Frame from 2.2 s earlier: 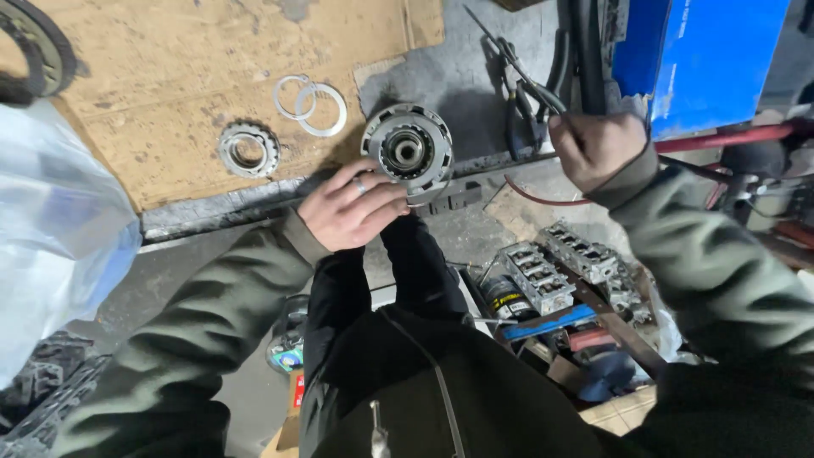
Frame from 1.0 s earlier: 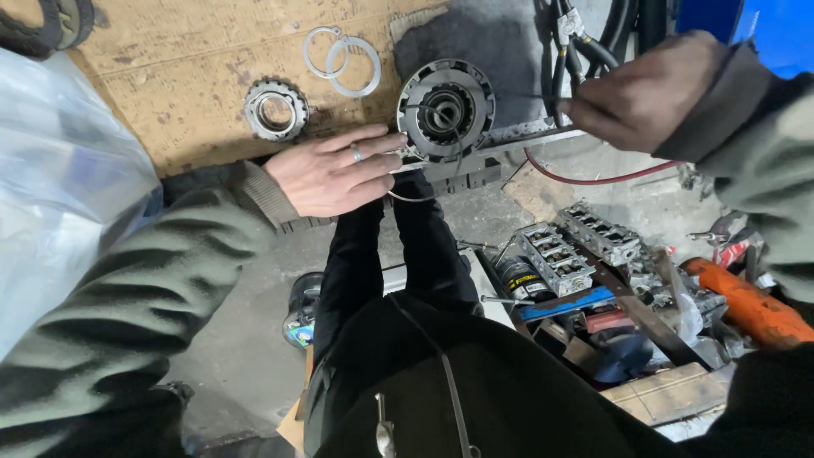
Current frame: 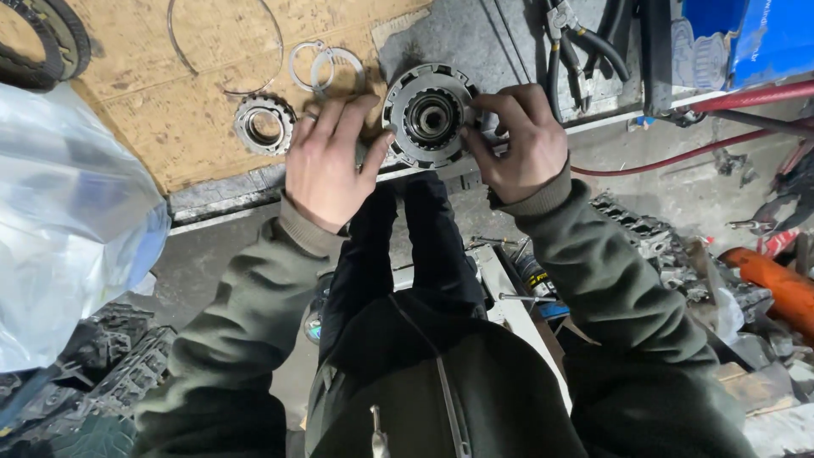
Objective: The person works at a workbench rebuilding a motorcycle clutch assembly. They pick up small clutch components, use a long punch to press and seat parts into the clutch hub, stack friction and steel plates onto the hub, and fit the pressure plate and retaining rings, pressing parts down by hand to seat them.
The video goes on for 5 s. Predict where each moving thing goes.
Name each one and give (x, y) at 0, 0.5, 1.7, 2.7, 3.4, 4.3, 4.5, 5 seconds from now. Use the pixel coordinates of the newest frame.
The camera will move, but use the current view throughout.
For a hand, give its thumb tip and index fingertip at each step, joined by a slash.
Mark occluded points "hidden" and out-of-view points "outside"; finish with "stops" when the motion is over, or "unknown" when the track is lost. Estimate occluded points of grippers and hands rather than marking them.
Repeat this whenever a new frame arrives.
slotted metal clutch drum: (431, 117) (431, 116) (462, 108) (421, 78) (240, 66) (451, 116) (443, 109) (436, 103)
stack of tabbed clutch plates: (431, 117) (431, 116) hidden hidden (452, 71) (614, 117) (607, 120) (607, 121)
left hand: (386, 136)/(372, 101) (385, 130)/(372, 109) (494, 190)/(547, 49) (455, 151)/(479, 3) (270, 121)/(160, 125) (412, 104)/(415, 98) (411, 92)/(396, 87) (318, 155)/(252, 102)
right hand: (466, 134)/(474, 103) (416, 163)/(445, 77) (541, 134)/(490, 63) (498, 92)/(438, 37) (537, 64)/(413, 7) (684, 133)/(597, 62) (682, 133)/(596, 64) (681, 131)/(592, 69)

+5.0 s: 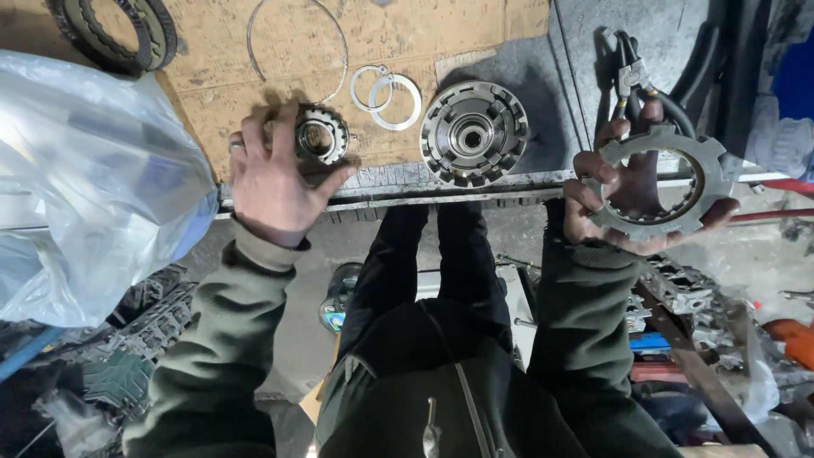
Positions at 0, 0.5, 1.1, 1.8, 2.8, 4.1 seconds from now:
small toothed clutch hub: (318, 136) (318, 132) (313, 137) (438, 161) (493, 132) (494, 135)
left hand: (349, 163)/(293, 103) (339, 163)/(292, 104) (329, 168)/(315, 145) (407, 176)/(423, 176) (471, 170)/(486, 111) (482, 171)/(468, 119)

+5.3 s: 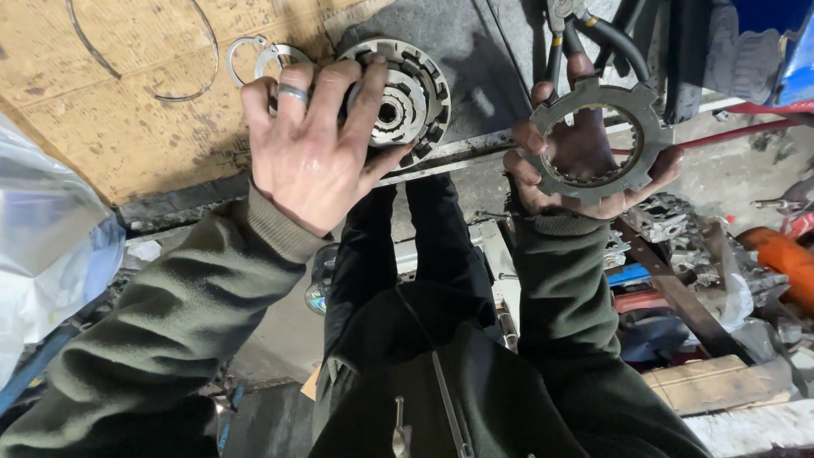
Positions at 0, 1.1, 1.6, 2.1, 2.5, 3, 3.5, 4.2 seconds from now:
stack of tabbed clutch plates: (598, 142) (610, 139) (612, 130) (623, 137) (629, 134) (620, 130) (616, 130) (603, 142)
small toothed clutch hub: (388, 109) (365, 117) (379, 97) stops
left hand: (393, 151)/(363, 72) (368, 164)/(328, 75) (379, 147)/(349, 73) (362, 145)/(371, 67) (365, 144)/(364, 67) (372, 148)/(373, 78) (371, 146)/(362, 65) (369, 151)/(359, 81)
right hand: (690, 157)/(579, 69) (700, 156)/(595, 76) (696, 149)/(601, 70) (701, 157)/(612, 77) (700, 144)/(615, 73) (684, 137)/(603, 65) (694, 147)/(603, 72) (692, 161)/(587, 80)

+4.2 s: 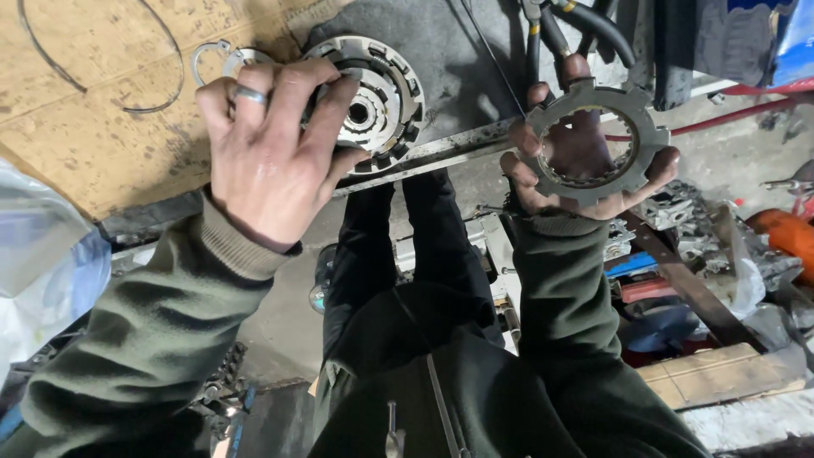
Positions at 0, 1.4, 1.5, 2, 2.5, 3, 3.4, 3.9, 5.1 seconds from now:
stack of tabbed clutch plates: (593, 142) (576, 148) (576, 149) (586, 153) (589, 153) (589, 151) (588, 153) (587, 152) (582, 155)
left hand: (351, 159)/(335, 89) (368, 161)/(326, 90) (367, 163)/(324, 92) (366, 162)/(328, 89) (370, 165)/(312, 66) (372, 164)/(318, 66) (349, 174)/(323, 74) (353, 172)/(327, 72) (359, 172)/(312, 121)
right hand: (685, 161)/(574, 79) (672, 161)/(554, 83) (671, 165)/(555, 86) (681, 166)/(566, 85) (684, 170)/(569, 88) (679, 171)/(568, 83) (682, 169)/(568, 88) (680, 170)/(565, 81) (671, 171)/(562, 83)

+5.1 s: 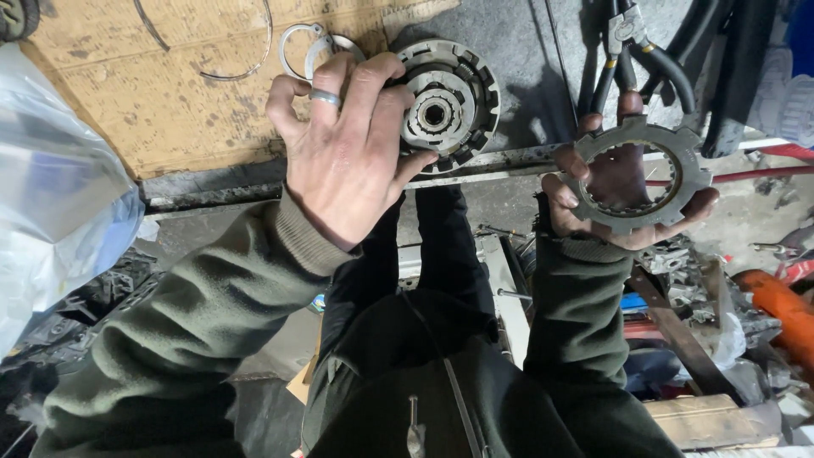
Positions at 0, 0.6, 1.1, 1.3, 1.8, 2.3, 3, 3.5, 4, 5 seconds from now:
stack of tabbed clutch plates: (637, 176) (636, 172) (634, 170) (638, 169) (645, 167) (644, 167) (641, 168) (646, 164) (648, 158) (627, 168)
left hand: (422, 160)/(393, 102) (419, 159)/(421, 64) (436, 157)/(427, 69) (431, 159)/(405, 85) (430, 166)/(397, 112) (423, 162)/(395, 111) (402, 162)/(397, 107) (372, 123)/(388, 104) (362, 135)/(382, 111) (406, 166)/(405, 86)
right hand: (721, 201)/(631, 105) (723, 197)/(626, 111) (723, 195)/(624, 109) (725, 192)/(628, 103) (732, 193)/(634, 102) (730, 194)/(635, 105) (728, 195)/(635, 105) (731, 191)/(640, 99) (740, 191)/(645, 85) (713, 195)/(620, 86)

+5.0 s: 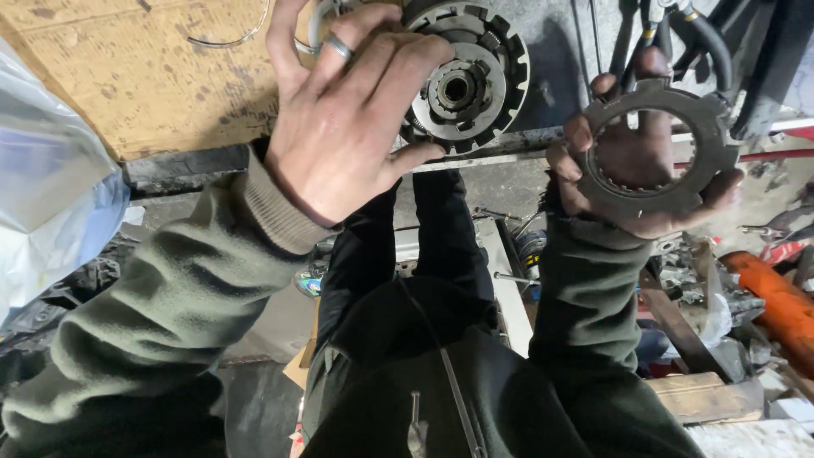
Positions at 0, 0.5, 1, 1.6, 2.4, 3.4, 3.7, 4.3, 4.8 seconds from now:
stack of tabbed clutch plates: (653, 153) (622, 136) (614, 142) (627, 147) (637, 158) (578, 240) (590, 234) (589, 218) (575, 202)
small toothed clutch hub: (458, 92) (458, 85) (459, 85) (460, 87) (464, 91) (479, 77) (489, 83) (475, 89) (475, 89)
left hand: (418, 150)/(422, 59) (419, 142)/(420, 55) (461, 139)/(454, 45) (426, 146)/(433, 81) (423, 137)/(439, 57) (415, 100)/(439, 38) (414, 121)/(438, 52) (392, 96)/(415, 85) (427, 124)/(428, 107)
right hand: (746, 181)/(649, 64) (729, 163)/(613, 64) (712, 170)/(608, 73) (725, 176)/(620, 74) (732, 186)/(633, 86) (629, 267)/(551, 195) (645, 264)/(568, 180) (654, 249)/(565, 163) (651, 222)/(561, 155)

